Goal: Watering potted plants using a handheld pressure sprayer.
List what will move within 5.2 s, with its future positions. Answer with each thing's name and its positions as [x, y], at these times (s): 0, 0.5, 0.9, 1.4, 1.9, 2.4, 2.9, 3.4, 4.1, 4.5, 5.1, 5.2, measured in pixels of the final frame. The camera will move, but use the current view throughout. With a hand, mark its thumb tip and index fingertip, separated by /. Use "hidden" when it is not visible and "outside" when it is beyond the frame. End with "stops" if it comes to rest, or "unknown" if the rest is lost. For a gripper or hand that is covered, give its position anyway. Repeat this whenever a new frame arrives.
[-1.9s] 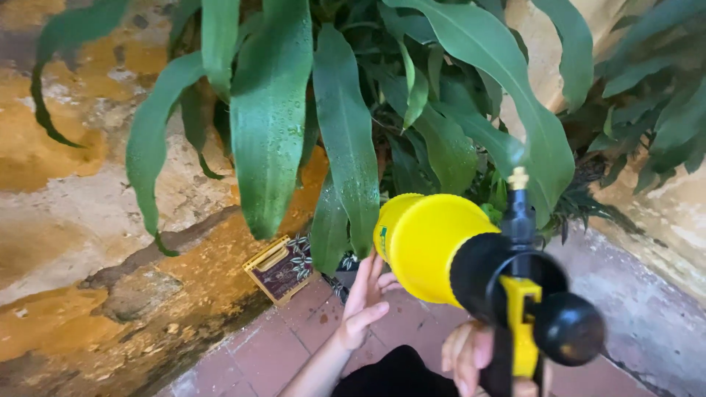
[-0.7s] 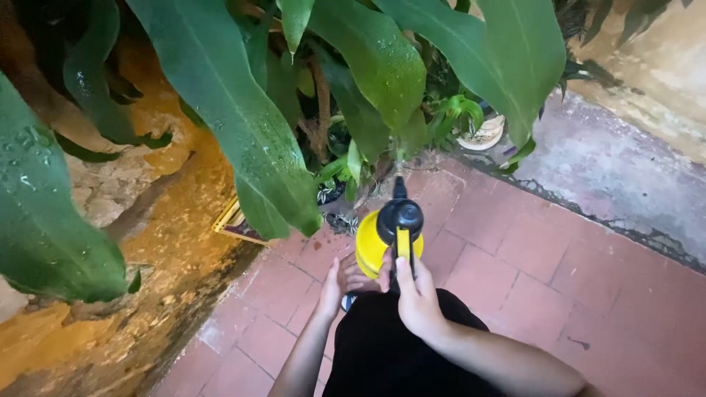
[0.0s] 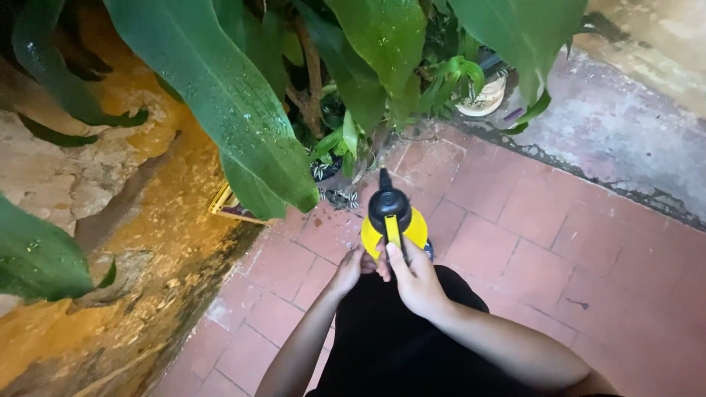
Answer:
yellow and black pressure sprayer: [393, 226] [368, 235] [365, 233] [352, 226] [331, 238] [343, 228] [359, 216] [349, 211] [340, 220] [344, 225] [394, 224] [405, 222]
left hand: [358, 243]/[376, 251] [352, 256]/[364, 260] [356, 270]/[361, 267] [358, 271]/[353, 256] [368, 280]/[359, 262] [350, 282]/[351, 270] [328, 287]/[329, 275] [313, 292]/[314, 281] [307, 278]/[309, 264] [308, 276]/[310, 263] [341, 271]/[345, 261] [354, 268]/[360, 258]
right hand: [392, 245]/[379, 249] [366, 240]/[360, 250] [363, 218]/[360, 231] [338, 216]/[341, 228] [316, 230]/[322, 240] [335, 210]/[338, 221] [347, 202]/[351, 213] [340, 192]/[344, 203] [331, 201]/[335, 212] [337, 207]/[340, 217] [396, 208]/[395, 218] [408, 212]/[407, 222]

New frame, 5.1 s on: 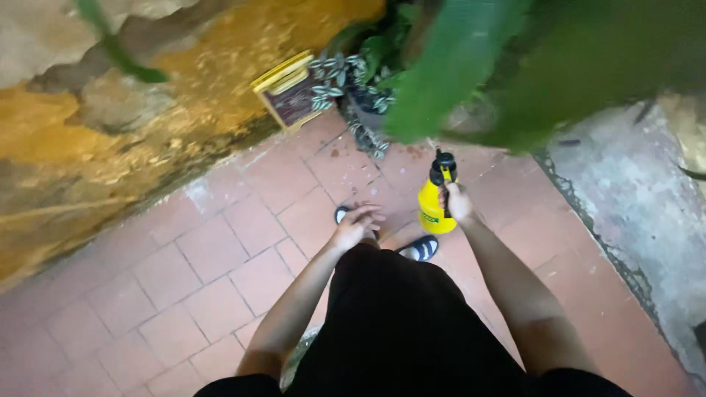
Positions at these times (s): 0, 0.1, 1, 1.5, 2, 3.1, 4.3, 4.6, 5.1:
yellow and black pressure sprayer: [438, 194] [452, 198] [644, 299] outside outside [683, 126] [705, 131] [696, 134] [693, 125]
left hand: [372, 215]/[381, 207] [387, 218]/[397, 211] [679, 313]/[702, 285] outside outside [685, 142]/[671, 161] [642, 115]/[649, 127] [647, 118]/[648, 134] [670, 125]/[671, 137]
right hand: [448, 179]/[442, 189] [460, 189]/[453, 198] [594, 307]/[588, 299] [655, 269]/[641, 265] [704, 209]/[677, 211] [696, 139]/[675, 153] [702, 130]/[680, 129] [688, 130]/[663, 138] [700, 128]/[676, 129]

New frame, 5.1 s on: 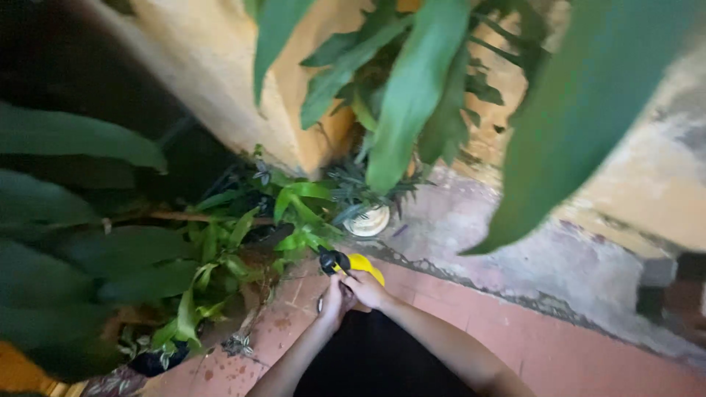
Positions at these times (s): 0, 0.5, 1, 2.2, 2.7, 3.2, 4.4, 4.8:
yellow and black pressure sprayer: [350, 268] [332, 271] [337, 269] [347, 287] [342, 293] [347, 290] [356, 294] [349, 293]
left hand: [340, 273]/[347, 282] [330, 275]/[336, 289] [334, 271]/[342, 282] [343, 291]/[349, 304] [339, 298]/[349, 314] [345, 294]/[353, 312] [355, 299]/[361, 315] [348, 298]/[354, 313]
right hand: [343, 278]/[340, 279] [334, 278]/[333, 287] [339, 277]/[334, 280] [347, 296]/[348, 305] [341, 301]/[344, 309] [346, 299]/[347, 301] [355, 302]/[355, 311] [348, 301]/[347, 306]

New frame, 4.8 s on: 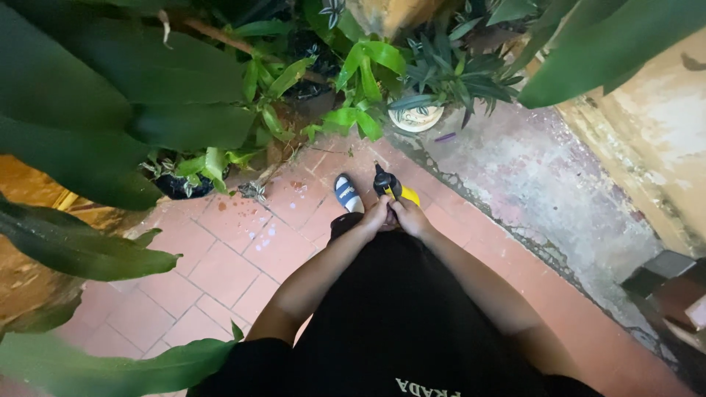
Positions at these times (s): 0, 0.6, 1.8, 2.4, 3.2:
yellow and black pressure sprayer: [394, 192] [382, 191] [342, 186] [342, 196] [377, 219]
left hand: [390, 195]/[392, 213] [374, 196]/[383, 209] [345, 191]/[361, 207] [342, 277]/[345, 263] [344, 243]/[310, 248]
right hand: [392, 200]/[388, 203] [377, 200]/[377, 205] [351, 197]/[351, 202] [406, 232]/[390, 236] [489, 300]/[446, 281]

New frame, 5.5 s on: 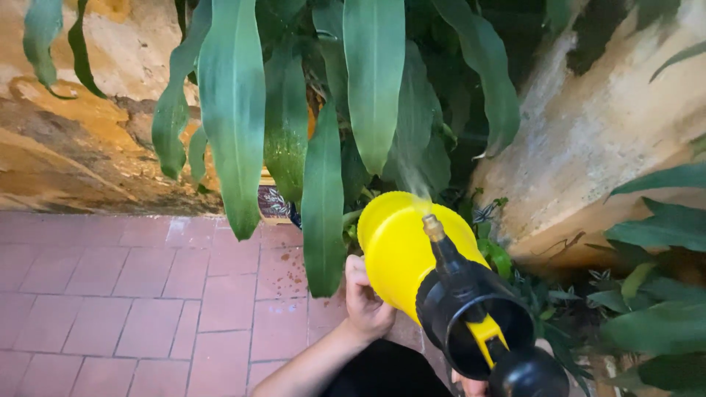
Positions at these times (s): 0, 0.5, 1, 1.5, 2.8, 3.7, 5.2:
yellow and black pressure sprayer: hidden hidden [420, 322] [267, 209] [171, 34] [299, 296] hidden
left hand: [407, 285]/[383, 279] [421, 318]/[397, 311] [391, 337]/[360, 329] [241, 262]/[154, 218] [198, 122]/[124, 31] [291, 305]/[303, 324] [289, 227]/[294, 232]

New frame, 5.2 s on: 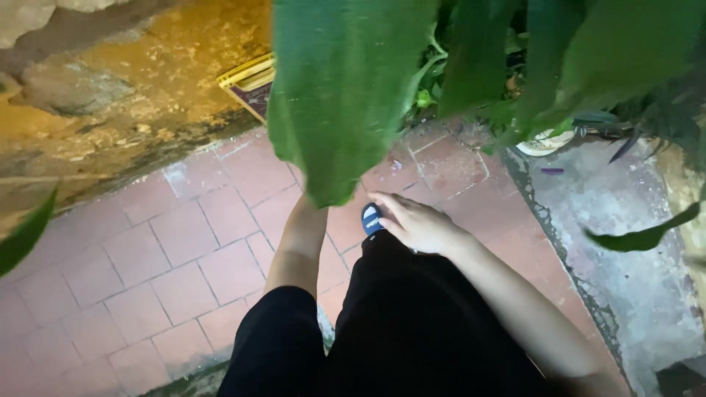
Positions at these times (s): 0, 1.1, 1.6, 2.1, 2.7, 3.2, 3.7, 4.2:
yellow and black pressure sprayer: hidden [362, 174] [469, 167] [508, 139] [497, 118] [503, 114] [494, 113] [493, 108]
left hand: [351, 136]/[355, 137] [372, 150]/[373, 162] [479, 143]/[474, 159] [517, 103]/[516, 119] [506, 102]/[504, 112] [512, 94]/[507, 109] [502, 92]/[501, 104] [501, 89]/[498, 102]
right hand: [381, 221]/[376, 195] [445, 244]/[438, 225] [572, 263]/[559, 247] [655, 250]/[640, 233] [683, 162]/[665, 150] [668, 114]/[652, 98] [664, 113]/[650, 96] [675, 113]/[659, 104]

